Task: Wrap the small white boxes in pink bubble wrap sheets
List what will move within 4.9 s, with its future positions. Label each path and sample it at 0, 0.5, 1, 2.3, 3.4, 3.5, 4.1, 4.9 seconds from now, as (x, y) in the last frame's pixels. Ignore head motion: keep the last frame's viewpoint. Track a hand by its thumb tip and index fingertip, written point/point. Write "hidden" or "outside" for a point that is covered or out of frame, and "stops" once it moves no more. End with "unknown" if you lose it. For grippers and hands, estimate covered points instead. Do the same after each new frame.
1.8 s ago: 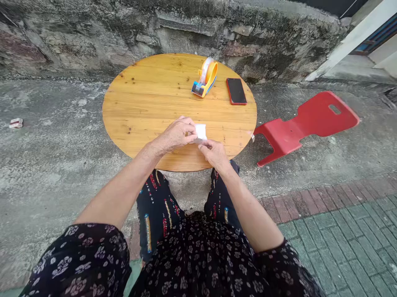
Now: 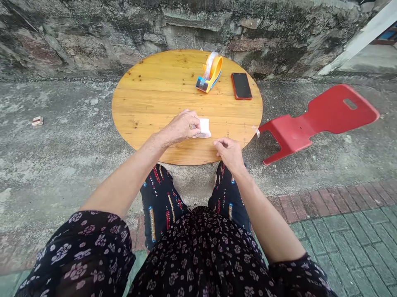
pink bubble wrap sheet: (203, 128) (204, 125) (204, 125) (202, 120) (202, 120) (202, 121) (201, 120) (203, 118)
left hand: (198, 131)/(198, 134) (200, 129)/(200, 133) (197, 127)/(199, 127) (196, 122)/(195, 115) (197, 127)/(196, 116) (196, 128)/(196, 116) (196, 121)/(197, 112) (199, 118)/(198, 113)
right hand: (215, 141)/(213, 146) (213, 137)/(203, 129) (221, 136)/(214, 129) (209, 126)/(206, 111) (213, 128)/(212, 111) (215, 130)/(214, 112) (210, 122)/(208, 111) (211, 123)/(210, 121)

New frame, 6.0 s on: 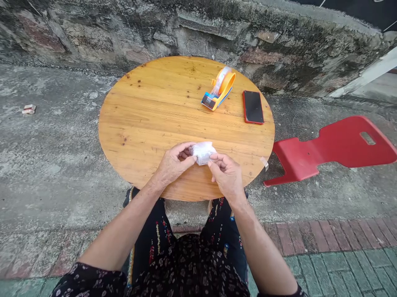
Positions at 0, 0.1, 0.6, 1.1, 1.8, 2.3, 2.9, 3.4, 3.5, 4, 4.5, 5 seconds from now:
pink bubble wrap sheet: (203, 153) (203, 152) (203, 154) (204, 156) (207, 161) (207, 161) (206, 153) (205, 148) (204, 145) (203, 144) (211, 146) (211, 145)
left hand: (196, 157)/(199, 147) (197, 157)/(199, 147) (196, 160)/(198, 146) (195, 164)/(199, 148) (195, 171)/(205, 154) (195, 173)/(208, 148) (207, 138)/(208, 140) (205, 131)/(202, 135) (205, 128)/(201, 131) (190, 145)/(192, 142) (207, 159)/(203, 144) (200, 140)/(202, 137)
right hand: (209, 162)/(210, 159) (207, 162)/(209, 158) (206, 163)/(207, 168) (206, 169)/(206, 174) (209, 179)/(211, 185) (220, 170)/(222, 176) (238, 141)/(234, 142) (209, 170)/(208, 158) (207, 168)/(207, 156) (204, 132)/(213, 137) (230, 141)/(229, 147) (218, 131)/(220, 132)

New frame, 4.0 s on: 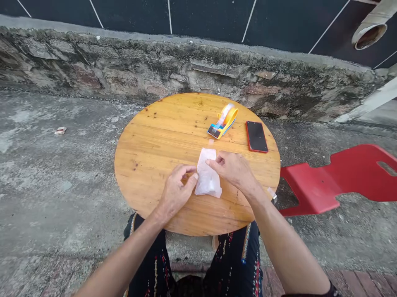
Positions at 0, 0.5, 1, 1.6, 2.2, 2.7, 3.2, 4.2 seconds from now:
pink bubble wrap sheet: (208, 174) (215, 175) (215, 175) (215, 173) (214, 173) (211, 187) (208, 188) (204, 181)
left hand: (195, 175)/(197, 172) (212, 190)/(207, 175) (204, 171)/(207, 167) (199, 156)/(199, 158) (199, 165)/(197, 170) (186, 167)/(182, 168) (185, 173)/(184, 162) (177, 182)/(175, 163)
right hand: (209, 162)/(217, 167) (235, 170)/(233, 176) (223, 161)/(224, 161) (230, 157)/(231, 165) (227, 173)/(227, 177) (240, 247)/(224, 234) (230, 179)/(230, 167) (233, 173)/(231, 162)

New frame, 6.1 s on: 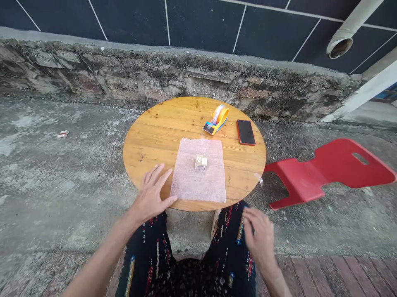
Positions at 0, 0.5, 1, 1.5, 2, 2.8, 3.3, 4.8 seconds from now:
small white box: (201, 163) (201, 163) (202, 162) (238, 155) stops
left hand: (176, 195)/(172, 172) (143, 238)/(137, 219) (148, 236)/(141, 218) (150, 231)/(143, 213) (196, 173)/(200, 160) (197, 163)/(197, 151) (196, 164)/(195, 151) (197, 166)/(199, 151)
right hand: (246, 220)/(240, 215) (241, 231)/(241, 232) (207, 169)/(205, 152) (240, 158)/(238, 147) (205, 172)/(199, 159) (201, 163)/(203, 151) (204, 180)/(206, 164) (220, 184)/(220, 170)

